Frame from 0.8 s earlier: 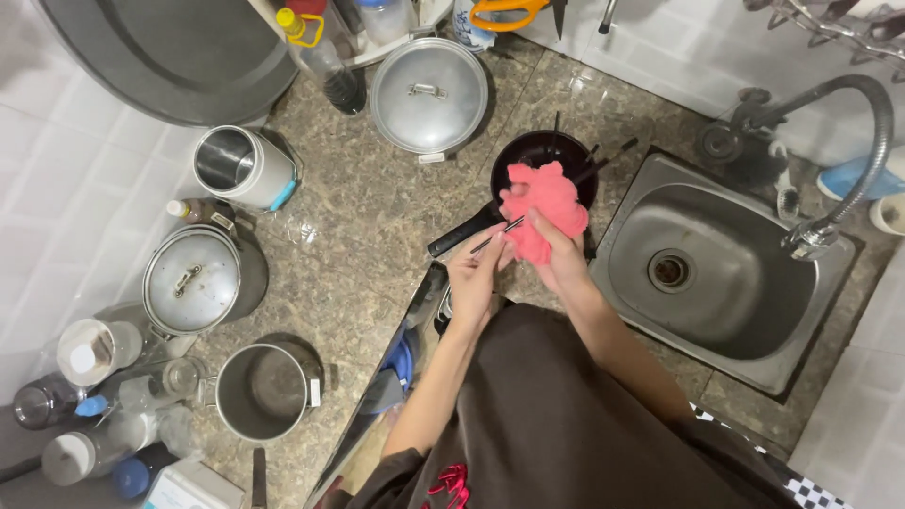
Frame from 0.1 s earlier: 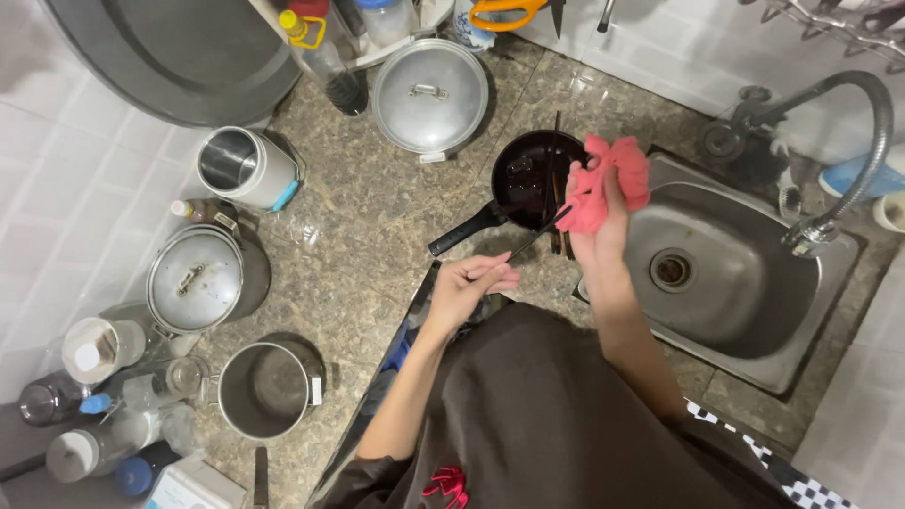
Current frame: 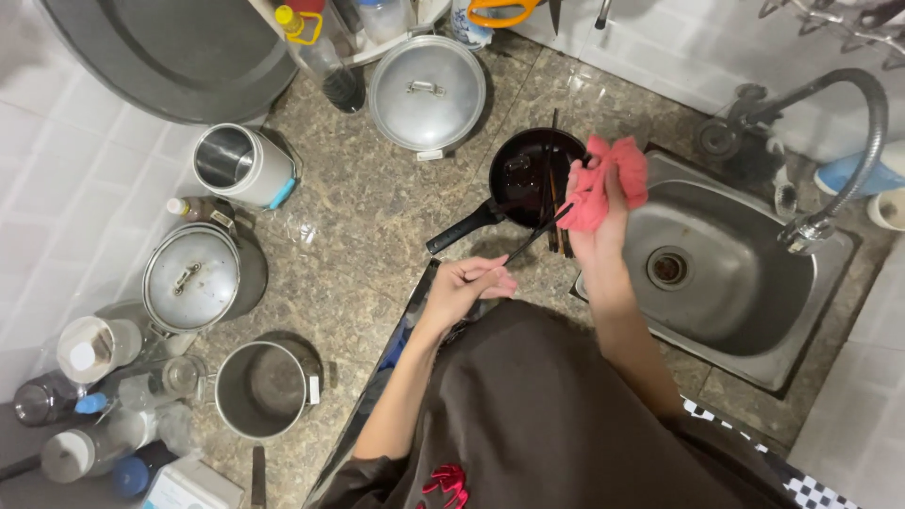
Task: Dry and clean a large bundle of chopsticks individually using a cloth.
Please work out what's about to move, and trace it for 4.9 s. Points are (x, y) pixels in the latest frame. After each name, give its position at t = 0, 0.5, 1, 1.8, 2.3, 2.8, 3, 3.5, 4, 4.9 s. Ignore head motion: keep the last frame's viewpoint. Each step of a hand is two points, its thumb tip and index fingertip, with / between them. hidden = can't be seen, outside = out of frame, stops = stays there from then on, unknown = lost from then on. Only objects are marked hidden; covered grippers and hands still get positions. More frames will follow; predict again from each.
pink cloth: (602, 181) (582, 198) (561, 252) (543, 219) (560, 194) (506, 235) (495, 242) (492, 256) (539, 273) (573, 232)
black chopstick: (542, 230) (542, 235) (513, 273) (525, 249) (527, 235) (498, 252) (494, 260) (501, 277) (480, 257) (438, 259)
left hand: (497, 269)/(508, 263) (524, 261)/(511, 261) (487, 282)/(480, 293) (514, 256)/(504, 289) (522, 246)/(536, 261) (465, 231)/(468, 220) (468, 236)/(472, 224) (466, 237)/(470, 233) (401, 220)/(405, 212) (421, 262)/(425, 251)
right hand: (614, 169)/(600, 155) (586, 183)/(569, 181) (549, 250)/(530, 239) (554, 211)/(514, 204) (547, 192)/(539, 175) (494, 252)/(504, 222) (486, 260)/(500, 233) (483, 276)/(486, 252) (531, 277)/(512, 276) (560, 254)/(546, 223)

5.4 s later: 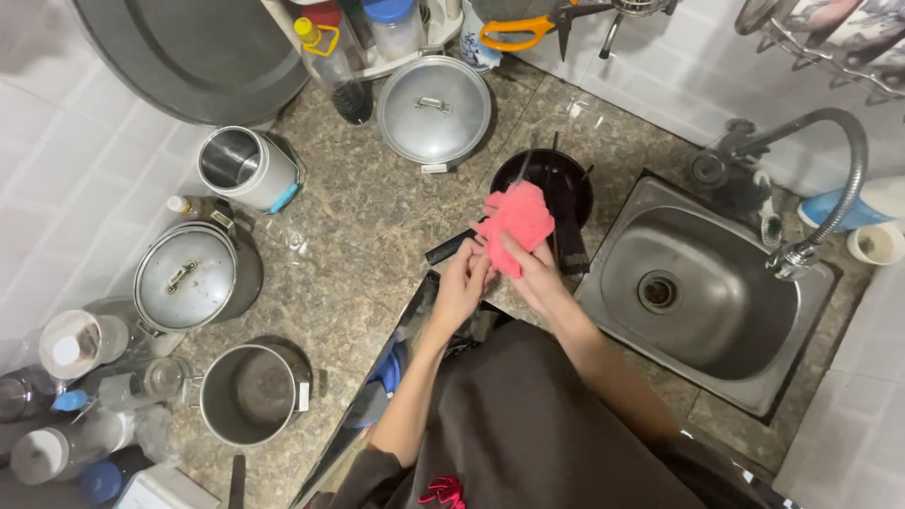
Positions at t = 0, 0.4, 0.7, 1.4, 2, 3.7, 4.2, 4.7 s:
pink cloth: (516, 225) (555, 177) (553, 166) (451, 254) (425, 239) (574, 197) (560, 206) (548, 214)
black chopstick: (503, 215) (501, 243) (434, 256) (384, 256) (405, 264) outside outside hidden
left hand: (486, 257)/(487, 261) (469, 287)/(469, 291) (398, 272)/(399, 268) (328, 265)/(335, 251) (405, 267)/(403, 273) outside outside outside
right hand: (508, 233)/(503, 199) (551, 171)/(546, 157) (550, 170)/(536, 160) (455, 268)/(449, 234) (413, 240)/(405, 220) (564, 192)/(583, 164) unknown

